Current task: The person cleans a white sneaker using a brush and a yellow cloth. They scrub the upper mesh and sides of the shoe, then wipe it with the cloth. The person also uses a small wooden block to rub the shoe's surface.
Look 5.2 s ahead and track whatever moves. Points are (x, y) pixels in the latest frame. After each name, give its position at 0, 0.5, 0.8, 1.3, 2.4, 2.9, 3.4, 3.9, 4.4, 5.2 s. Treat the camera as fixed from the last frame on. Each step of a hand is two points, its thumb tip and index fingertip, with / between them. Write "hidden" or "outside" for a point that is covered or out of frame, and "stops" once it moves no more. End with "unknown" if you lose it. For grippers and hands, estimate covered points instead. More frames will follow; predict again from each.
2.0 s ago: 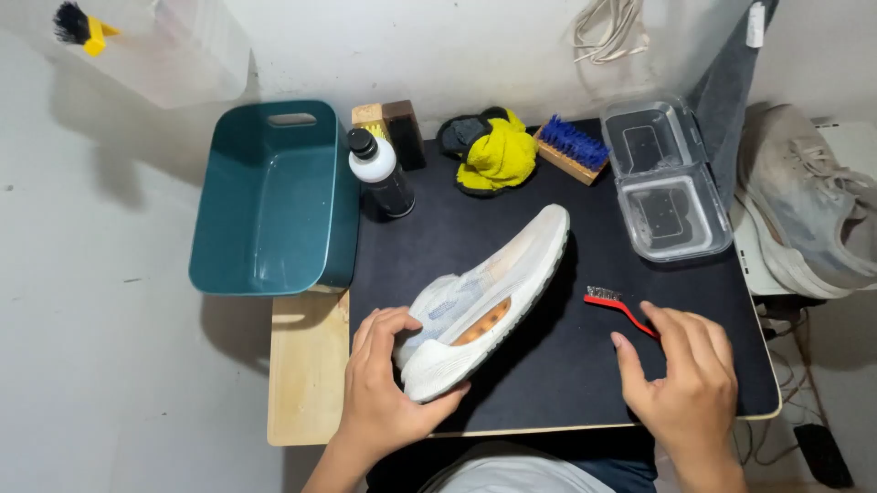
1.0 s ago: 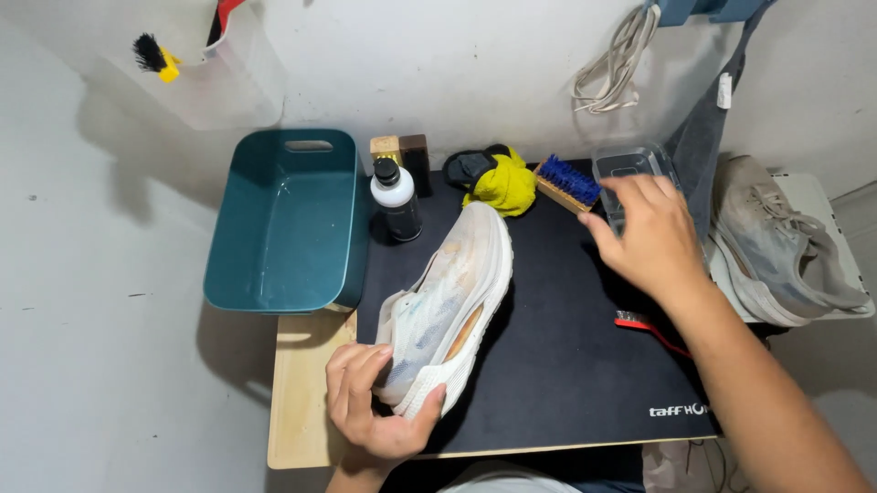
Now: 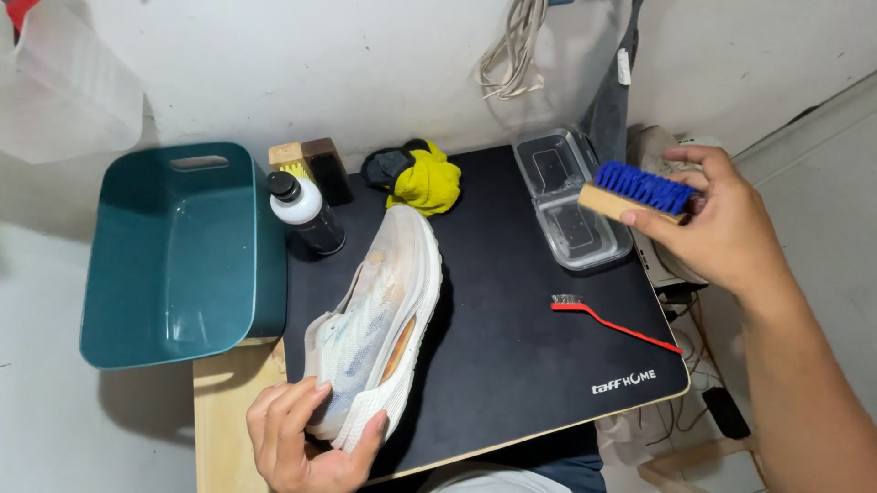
white unlaced sneaker: (377, 329) (381, 326) (385, 326) (387, 324) (428, 326) stops
wooden brush with blue bristles: (636, 197) (660, 310) (632, 334) (512, 262) (568, 333) stops
small red-handled brush: (612, 325) (612, 325) (603, 322) (492, 244) (493, 227) stops
left hand: (383, 409)/(326, 391) (398, 405)/(338, 385) (393, 405)/(346, 390) (384, 413)/(336, 398) (166, 411)/(159, 390) (210, 436)/(217, 419) (208, 424)/(211, 403) (213, 437)/(208, 411) (212, 418)/(208, 392) (243, 449)/(193, 437)
right hand: (628, 219)/(664, 161) (619, 332)/(632, 277) (629, 339)/(626, 330) (509, 263)/(509, 258) (625, 329)/(643, 286) (641, 297)/(638, 301) (639, 292)/(639, 287) (637, 299)/(646, 286) (638, 293)/(642, 280) (587, 337)/(597, 303)

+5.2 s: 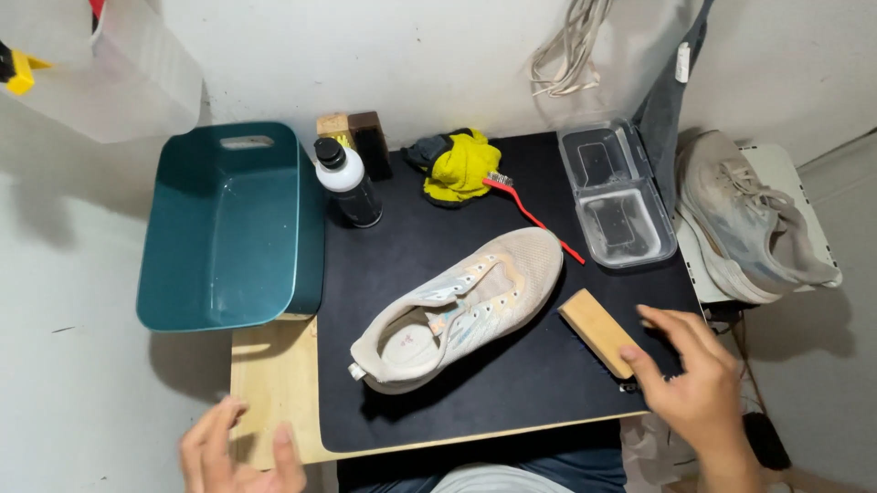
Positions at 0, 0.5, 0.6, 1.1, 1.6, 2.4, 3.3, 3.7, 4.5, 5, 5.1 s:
white unlaced sneaker: (460, 310) (446, 332) (429, 345) (426, 346) (429, 345) (427, 338) (442, 335) (459, 338) (444, 325) (432, 324) (435, 324)
wooden brush with blue bristles: (600, 336) (600, 336) (600, 336) (600, 336) (591, 318) (623, 208) (625, 218) (666, 191) (643, 205) (643, 205) (630, 217)
small red-handled brush: (533, 218) (528, 215) (526, 211) (543, 185) (532, 191) stops
left hand: (277, 420)/(233, 403) (429, 412)/(371, 416) (421, 417)/(358, 431) (411, 417)/(348, 430) (431, 420)/(341, 398) (394, 396)/(341, 387) (382, 401)/(349, 390) (371, 389)/(353, 411) (364, 377)/(349, 405) (368, 381)/(351, 397) (380, 384)/(356, 405)
right hand: (626, 345)/(641, 311) (552, 238)/(561, 225) (534, 239)/(553, 225) (553, 201)/(565, 207) (559, 316)/(601, 308) (632, 230)/(646, 197) (628, 239)/(638, 202) (644, 217)/(676, 181) (627, 217)/(635, 197) (632, 208)/(644, 204) (618, 221)/(632, 217)

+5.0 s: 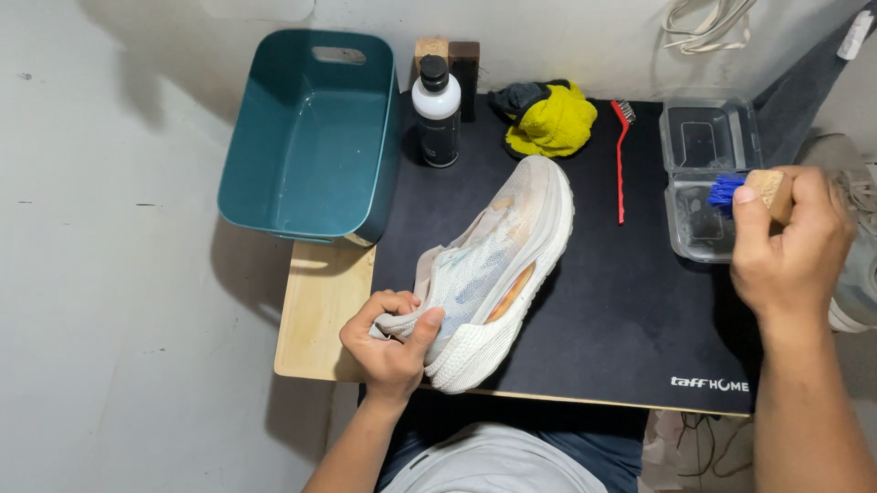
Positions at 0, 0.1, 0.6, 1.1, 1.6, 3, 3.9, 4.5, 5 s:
white unlaced sneaker: (491, 277) (493, 277) (514, 276) (518, 273) (519, 268) (522, 267) (518, 266) (513, 264) (520, 259)
wooden brush with blue bristles: (754, 193) (740, 201) (556, 311) (522, 415) (564, 298) (545, 337) (555, 318) (546, 344) (533, 359)
left hand: (437, 311)/(413, 324) (448, 316)/(418, 332) (474, 322)/(435, 355) (461, 309)/(424, 341) (471, 315)/(427, 341) (479, 313)/(432, 341) (473, 312)/(430, 341) (459, 302)/(425, 335) (465, 301)/(428, 333)
right hand: (750, 190)/(763, 188) (738, 198)/(752, 199) (525, 308)/(557, 287) (501, 454)/(510, 397) (544, 286)/(578, 268) (534, 341)/(550, 314) (554, 317)/(567, 292) (544, 358)/(554, 321) (536, 390)/(532, 353)

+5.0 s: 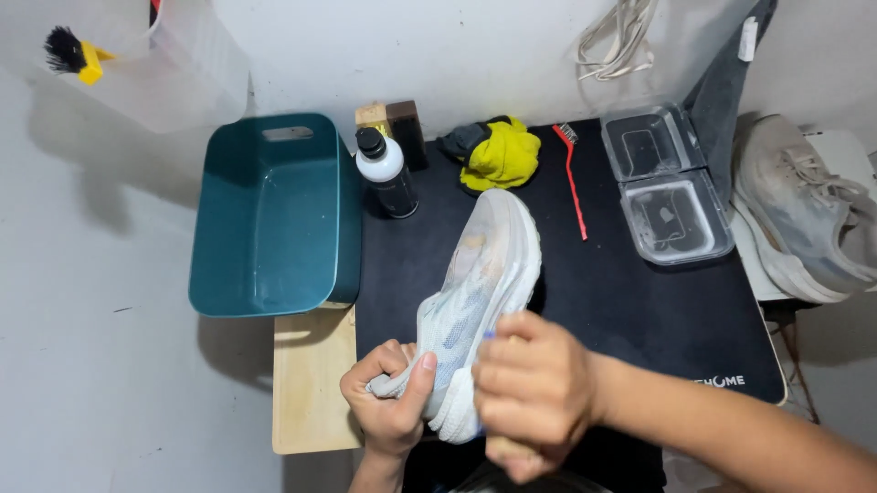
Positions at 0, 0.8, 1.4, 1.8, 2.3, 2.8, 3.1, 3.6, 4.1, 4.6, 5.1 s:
white unlaced sneaker: (477, 304) (490, 320) (492, 321) (496, 318) (497, 324) (499, 317) (497, 318) (497, 318) (486, 309) stops
wooden brush with blue bristles: (502, 404) (521, 428) (519, 438) (531, 429) (505, 460) (543, 397) (545, 432) (526, 471) (529, 404) (501, 452) (504, 435)
left hand: (430, 356)/(399, 394) (476, 349)/(433, 398) (478, 352)/(431, 400) (486, 351)/(440, 399) (483, 347)/(436, 401) (483, 350)/(436, 402) (469, 351)/(426, 400) (464, 355)/(418, 401) (447, 354)/(407, 394) stops
right hand: (492, 448)/(492, 404) (496, 425)/(520, 395) (499, 436)/(511, 403) (502, 435)/(515, 392) (460, 486)/(460, 487) (518, 404)/(527, 367) (528, 438)/(527, 401) outside/(509, 440) (518, 425)/(515, 385) (482, 467)/(496, 425) outside/(497, 449)

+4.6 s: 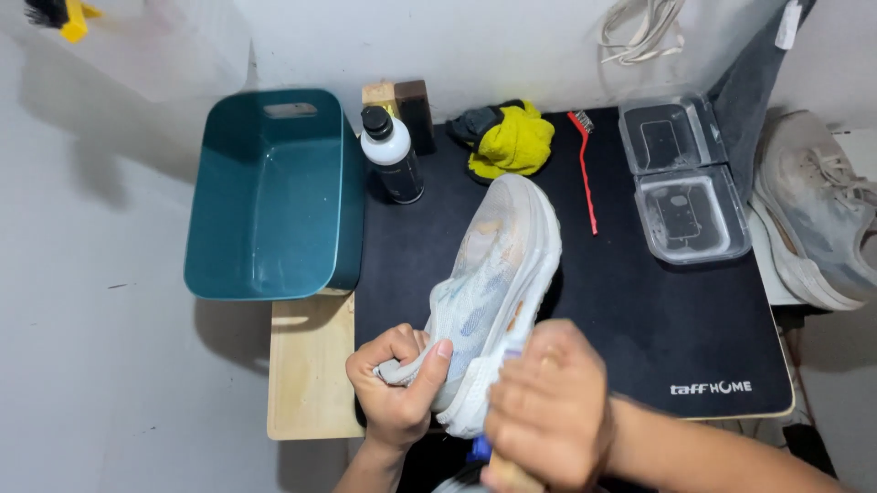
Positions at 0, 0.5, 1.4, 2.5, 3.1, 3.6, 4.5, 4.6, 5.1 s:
white unlaced sneaker: (491, 301) (494, 300) (507, 309) (536, 318) (542, 313) (546, 320) (593, 303) (593, 300) (599, 310)
wooden brush with blue bristles: (507, 452) (510, 433) (551, 394) (578, 466) (619, 396) (625, 366) (604, 441) (631, 444) (663, 441)
left hand: (447, 344)/(404, 383) (453, 345)/(409, 385) (477, 355)/(426, 399) (548, 338)/(497, 383) (544, 329)/(492, 377) (571, 385)/(524, 379) (618, 317)/(577, 327) (619, 320)/(578, 330) (600, 303)/(565, 325)
right hand: (488, 468)/(502, 422) outside/(501, 446) (525, 407)/(535, 361) outside/(512, 488) (605, 442)/(619, 368) (603, 387)/(620, 318) (545, 471)/(551, 459) (609, 441)/(601, 447) (612, 473)/(635, 433)

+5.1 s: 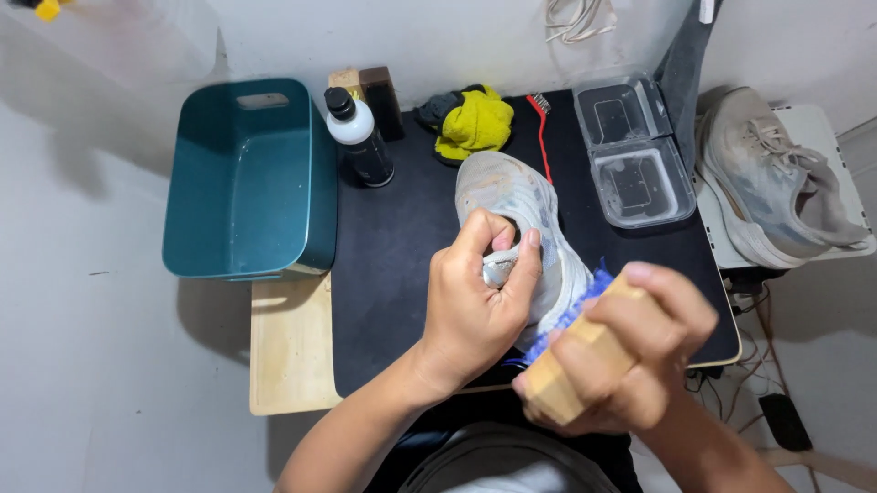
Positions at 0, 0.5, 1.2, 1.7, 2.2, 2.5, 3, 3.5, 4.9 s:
white unlaced sneaker: (529, 244) (513, 244) (456, 266) (444, 277) (438, 273) (441, 273) (448, 273) (448, 268) (465, 273)
wooden brush with blue bristles: (580, 345) (528, 370) (466, 393) (434, 401) (445, 351) (453, 347) (435, 398) (458, 366) (449, 394)
left hand: (530, 238)/(500, 260) (493, 245)/(470, 273) (400, 322)/(373, 346) (378, 312)/(350, 352) (385, 315)/(358, 355) (390, 317)/(363, 357) (395, 315)/(369, 359) (399, 318)/(371, 360) (403, 319)/(377, 362)
right hand: (536, 375)/(558, 344) (468, 430)/(472, 399) (437, 454)/(454, 392) (418, 453)/(423, 415) (408, 386)/(425, 347) (415, 378)/(434, 342) (402, 438)/(390, 435) (420, 398)/(433, 377) (419, 432)/(408, 437)

